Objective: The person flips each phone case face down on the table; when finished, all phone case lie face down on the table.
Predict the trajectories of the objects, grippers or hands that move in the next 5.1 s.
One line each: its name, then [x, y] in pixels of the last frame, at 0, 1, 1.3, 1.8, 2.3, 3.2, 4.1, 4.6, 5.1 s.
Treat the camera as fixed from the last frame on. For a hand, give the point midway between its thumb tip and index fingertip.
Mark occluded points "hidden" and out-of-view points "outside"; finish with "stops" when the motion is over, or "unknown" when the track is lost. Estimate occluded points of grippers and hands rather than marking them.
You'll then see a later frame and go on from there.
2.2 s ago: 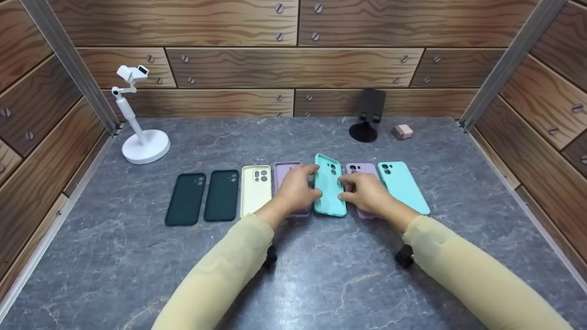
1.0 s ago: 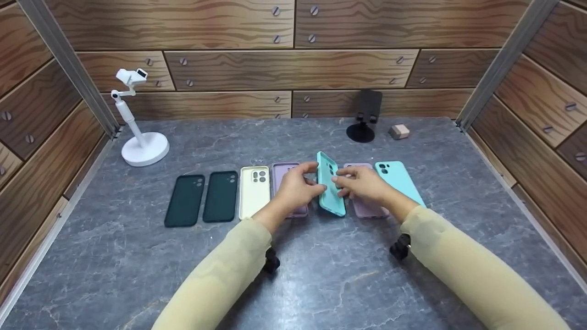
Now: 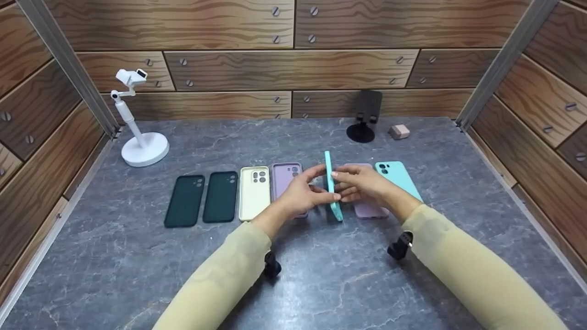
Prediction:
turquoise phone case: [333, 186] [335, 186] [336, 186] [340, 183] [340, 172] [333, 176] [330, 183] stops
left hand: [341, 184] [344, 185] [346, 185] [351, 186] [344, 178] [327, 175] [326, 180] [325, 183] [324, 186]
right hand: [340, 176] [338, 177] [340, 177] [348, 174] [353, 164] [354, 172] [352, 178] [351, 179] [349, 182]

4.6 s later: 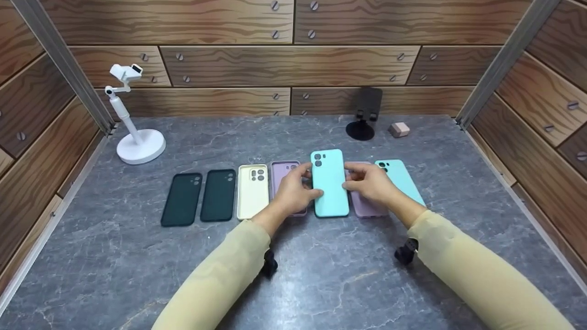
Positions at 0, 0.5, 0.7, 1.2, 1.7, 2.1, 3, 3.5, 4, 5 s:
left hand: [325, 181] [324, 184] [323, 184] [324, 186] [324, 186] [326, 185] [287, 174] [285, 180] [287, 184] [286, 186]
right hand: [351, 178] [348, 181] [349, 181] [347, 184] [346, 186] [347, 185] [315, 178] [310, 185] [306, 188] [306, 191]

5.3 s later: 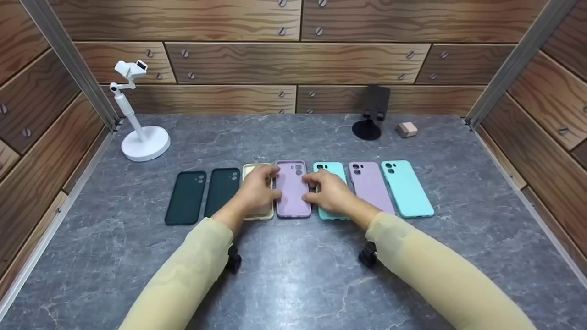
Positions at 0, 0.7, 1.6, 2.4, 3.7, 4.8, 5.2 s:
lilac phone case: [293, 189] [292, 186] [293, 185] [295, 184] [304, 184] [297, 175] [294, 176]
left hand: [288, 186] [289, 180] [290, 179] [297, 176] [313, 181] [297, 174] [290, 171]
right hand: [311, 192] [310, 193] [308, 191] [309, 176] [310, 173] [313, 167] [315, 172]

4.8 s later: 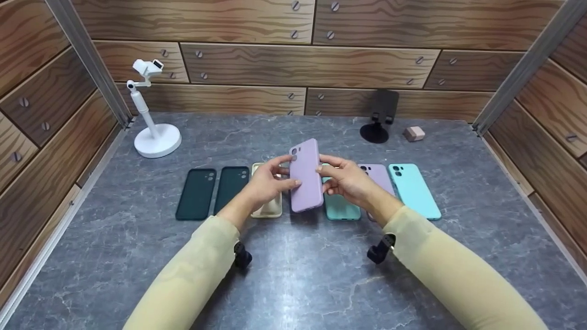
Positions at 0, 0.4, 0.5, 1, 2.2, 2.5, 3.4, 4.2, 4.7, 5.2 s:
lilac phone case: [305, 175] [303, 176] [303, 177] [303, 181] [304, 186] stops
left hand: [305, 173] [298, 171] [299, 172] [300, 175] [300, 180] [301, 182] [301, 183] [285, 171] [266, 175] [267, 182]
right hand: [322, 167] [324, 172] [324, 172] [325, 176] [325, 182] [325, 182] [324, 183] [320, 177] [294, 179] [287, 186]

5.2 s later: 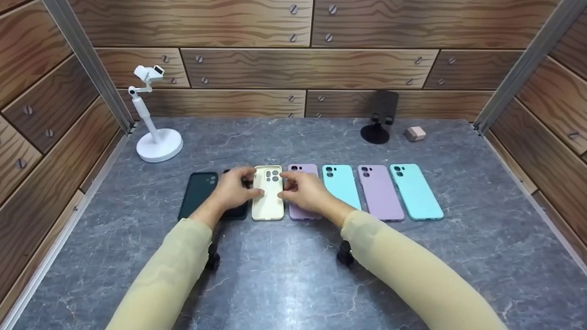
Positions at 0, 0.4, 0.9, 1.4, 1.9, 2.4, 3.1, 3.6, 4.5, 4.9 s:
cream phone case: [268, 192] [268, 192] [267, 192] [268, 193] [267, 192] [268, 189] [269, 188] [272, 187] [279, 187] [281, 187]
left hand: [269, 185] [271, 188] [270, 188] [268, 188] [265, 185] [268, 180] [271, 178] [277, 177] [289, 179] [291, 179]
right hand: [289, 189] [287, 192] [286, 195] [286, 196] [286, 197] [286, 199] [285, 193] [287, 183] [288, 176] [288, 176]

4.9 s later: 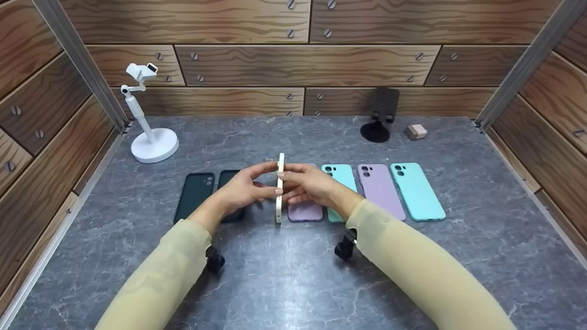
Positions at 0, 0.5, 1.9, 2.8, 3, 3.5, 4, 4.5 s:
cream phone case: [280, 188] [282, 188] [274, 178] [267, 185] [267, 186] [268, 190] stops
left hand: [290, 180] [292, 181] [281, 175] [268, 177] [267, 177] [268, 180] stops

